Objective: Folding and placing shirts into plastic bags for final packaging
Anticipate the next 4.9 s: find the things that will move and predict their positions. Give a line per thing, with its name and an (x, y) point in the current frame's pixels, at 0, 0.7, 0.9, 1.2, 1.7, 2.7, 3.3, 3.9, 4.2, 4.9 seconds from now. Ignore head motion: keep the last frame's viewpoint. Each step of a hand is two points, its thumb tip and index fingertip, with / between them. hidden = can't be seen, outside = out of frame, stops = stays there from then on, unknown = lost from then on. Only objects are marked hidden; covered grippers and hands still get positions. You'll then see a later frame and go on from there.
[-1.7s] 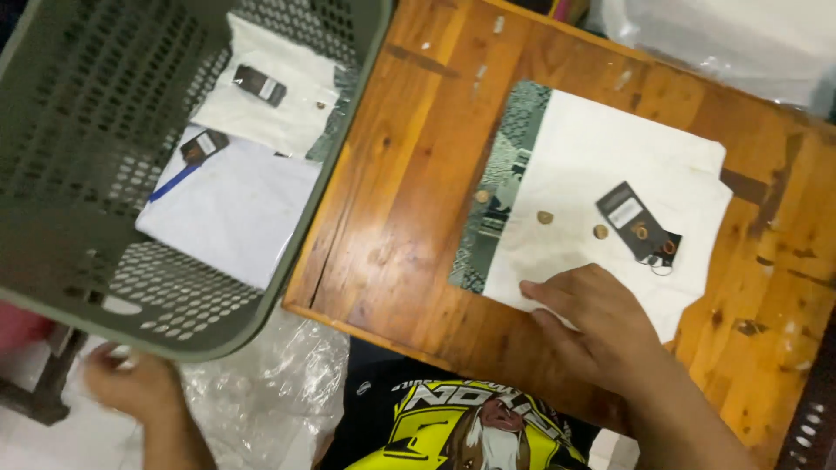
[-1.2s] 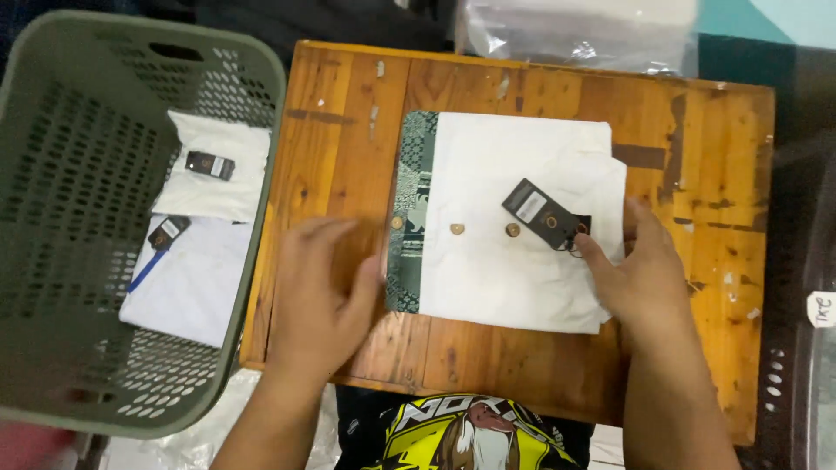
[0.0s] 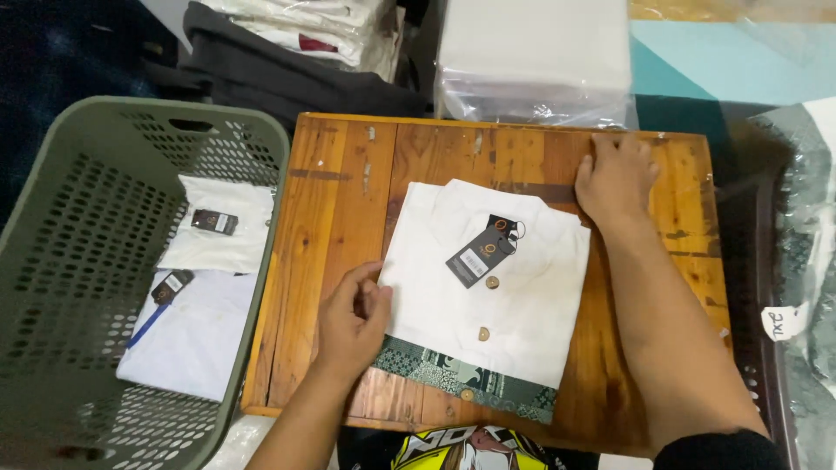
clear plastic bag: hidden hidden hidden hidden (531, 41) (528, 76) (519, 169) (477, 255) (479, 278) (479, 290)
left hand: (386, 294)/(385, 270) (390, 294)/(391, 267) (390, 294)/(393, 267) (394, 294)/(398, 271) (397, 296)/(406, 282) (400, 296)/(407, 282) (443, 236)/(464, 198) (373, 272)/(386, 268) (394, 353)/(407, 333) (454, 171)/(439, 149)
right hand: (590, 155)/(598, 138) (634, 132)/(618, 110) (633, 126)/(625, 133) (611, 126)/(615, 127) (601, 130)/(609, 128) (593, 183)/(598, 180) (548, 285)/(550, 282) (495, 323)/(492, 301) (574, 237)/(607, 205) (574, 240)/(574, 206)

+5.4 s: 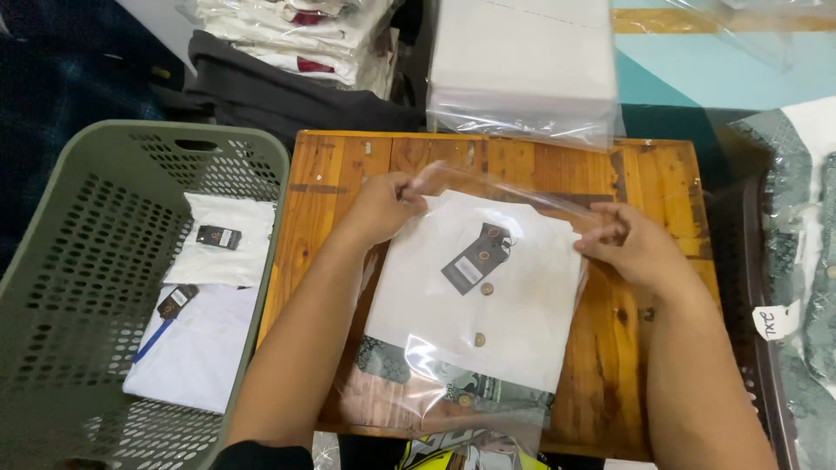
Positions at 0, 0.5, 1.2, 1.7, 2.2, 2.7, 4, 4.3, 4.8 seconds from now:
clear plastic bag: (470, 307) (477, 292) (523, 149) (491, 191) (462, 191) (465, 188) (507, 166) (489, 174) (508, 170)
left hand: (425, 201)/(431, 200) (416, 187)/(417, 190) (404, 140)/(402, 131) (400, 228)/(406, 222) (410, 265)/(413, 263) (391, 242)/(394, 240) (400, 262)/(403, 239) (401, 227)/(400, 201) (401, 227)/(403, 199)
right hand: (576, 245)/(592, 208) (587, 225)/(593, 203) (647, 158)/(665, 150) (586, 256)/(586, 243) (570, 246)/(569, 243) (589, 254)/(583, 239) (568, 170)/(585, 156) (549, 166)/(612, 120) (565, 215)/(625, 159)

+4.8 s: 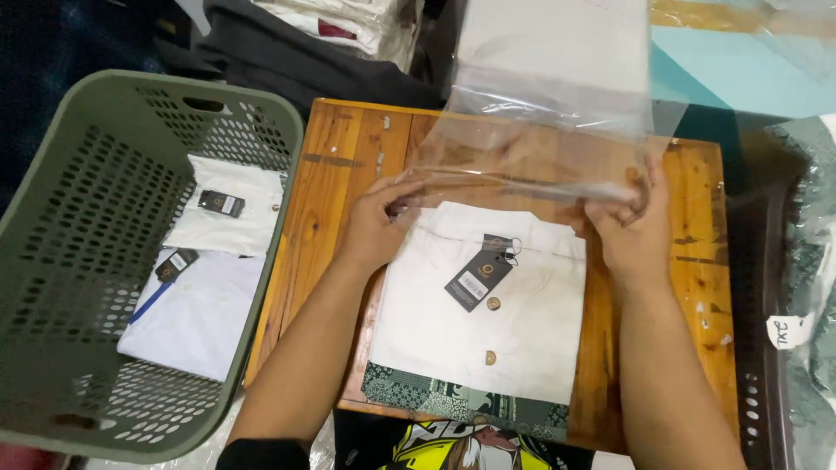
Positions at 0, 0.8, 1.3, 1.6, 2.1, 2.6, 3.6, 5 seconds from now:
folded white shirt with green patterned band: (478, 317) (471, 317) (468, 316) (483, 307) (509, 290) (510, 295) (521, 298) (523, 296)
clear plastic bag: (536, 159) (508, 155) (509, 153) (524, 153) (529, 129) (537, 140) (526, 149) (506, 151)
left hand: (420, 210)/(424, 180) (416, 225)/(397, 182) (419, 232)/(408, 183) (424, 232)/(418, 185) (442, 237)/(429, 197) (458, 220)/(444, 172) (432, 233)/(427, 209) (483, 222)/(503, 201)
right hand: (588, 210)/(657, 157) (550, 262)/(588, 250) (544, 269)/(570, 248) (558, 251)/(606, 218) (566, 222)/(571, 208) (434, 276)/(500, 227) (510, 247)/(520, 247) (508, 228)/(523, 224)

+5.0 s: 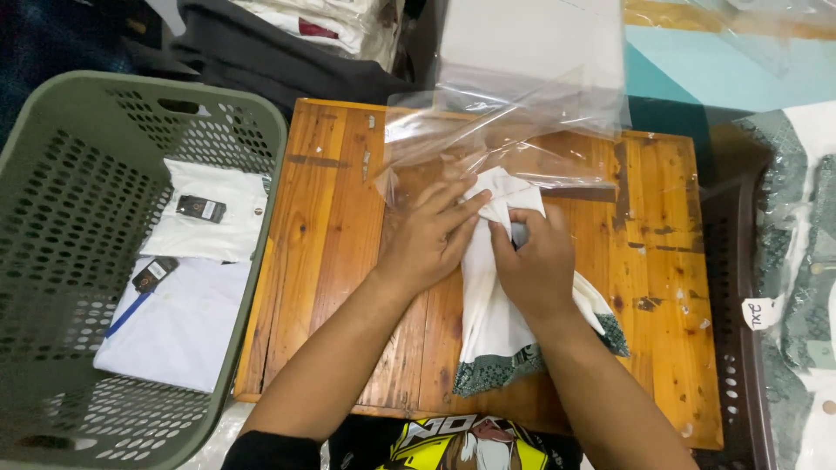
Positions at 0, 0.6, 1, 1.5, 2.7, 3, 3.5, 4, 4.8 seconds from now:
folded white shirt with green patterned band: (520, 287) (529, 299) (539, 325) (537, 330) (525, 302) (524, 301) (520, 302) (517, 302) (514, 298)
clear plastic bag: (494, 146) (493, 156) (509, 174) (512, 191) (473, 179) (472, 176) (469, 175) stops
left hand: (473, 217)/(492, 196) (468, 217)/(485, 204) (486, 234)/(502, 231) (514, 257)/(512, 252) (461, 248)/(497, 239) (461, 249)/(497, 241) (472, 260)/(488, 221) (431, 239)/(387, 210) (451, 240)/(403, 214)
right hand: (496, 223)/(511, 219) (517, 246)/(533, 244) (528, 282)/(548, 277) (517, 267)/(534, 258) (582, 238)/(596, 170) (566, 198)/(551, 182) (548, 199)/(547, 209) (550, 198)/(547, 215) (546, 198)/(556, 200)

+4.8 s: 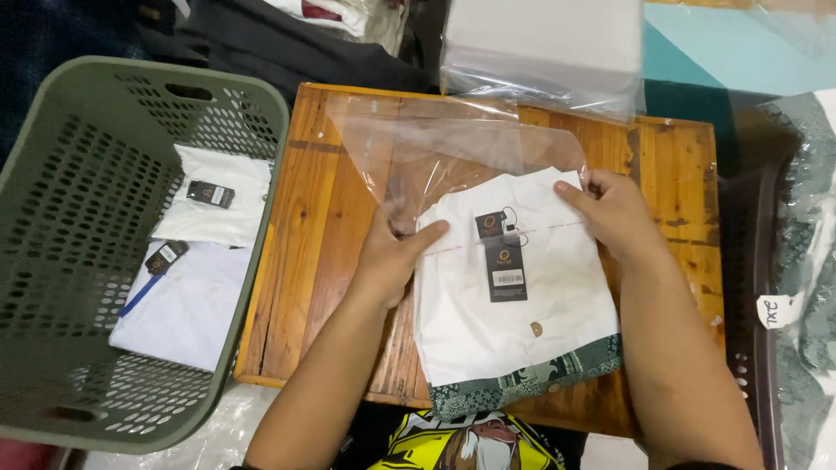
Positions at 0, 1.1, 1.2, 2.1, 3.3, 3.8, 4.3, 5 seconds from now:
folded white shirt with green patterned band: (515, 290) (513, 304) (513, 307) (514, 309) (514, 315) (518, 316) (517, 313) (497, 308)
clear plastic bag: (468, 167) (504, 165) (502, 168) (523, 149) (518, 170) (529, 174) (529, 172) (516, 185)
left hand: (449, 230)/(404, 202) (467, 229)/(449, 202) (467, 244)/(453, 214) (452, 233)/(450, 223) (453, 276)/(457, 263) (451, 266)/(460, 263) (459, 260)/(468, 246) (436, 255)/(444, 241)
right hand: (551, 187)/(562, 189) (578, 228)/(579, 217) (582, 234)/(579, 221) (586, 236)/(590, 220) (609, 260)/(614, 207) (651, 235)/(601, 224) (612, 204)/(625, 204) (565, 253)/(569, 218)

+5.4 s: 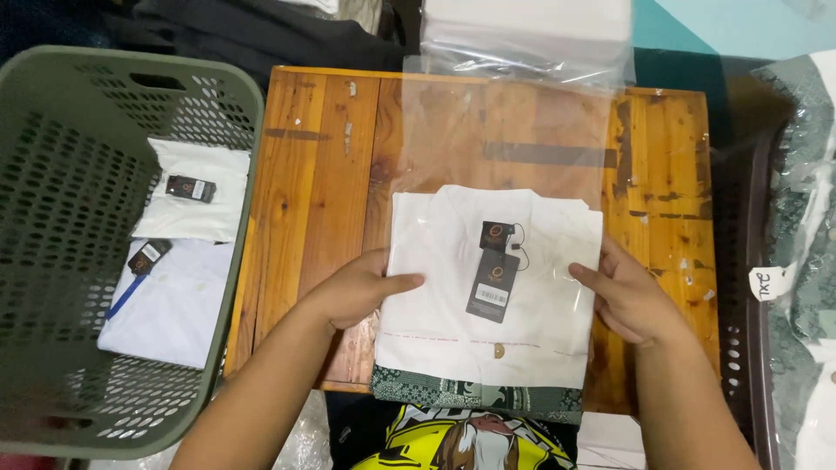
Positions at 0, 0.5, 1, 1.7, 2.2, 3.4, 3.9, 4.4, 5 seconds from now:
folded white shirt with green patterned band: (489, 303) (485, 307) (486, 286) (471, 233) (484, 242) (488, 220) (486, 216) (482, 226) (473, 227)
clear plastic bag: (499, 206) (490, 254) (489, 252) (471, 207) (487, 211) (484, 203) (483, 205) (483, 208) (479, 211)
left hand: (423, 278)/(433, 259) (409, 326)/(422, 305) (408, 293)/(416, 282) (402, 304)/(362, 226) (410, 289)/(384, 230) (413, 280)/(414, 241) (434, 312)/(417, 244) (437, 306)/(350, 240) (457, 318)/(464, 323)
right hand: (568, 265)/(565, 227) (568, 318)/(564, 277) (567, 299)/(571, 260) (537, 331)/(578, 256) (539, 346)/(571, 313) (457, 316)/(453, 267) (472, 305)/(465, 258) (489, 317)/(471, 266) (490, 319)/(446, 272)

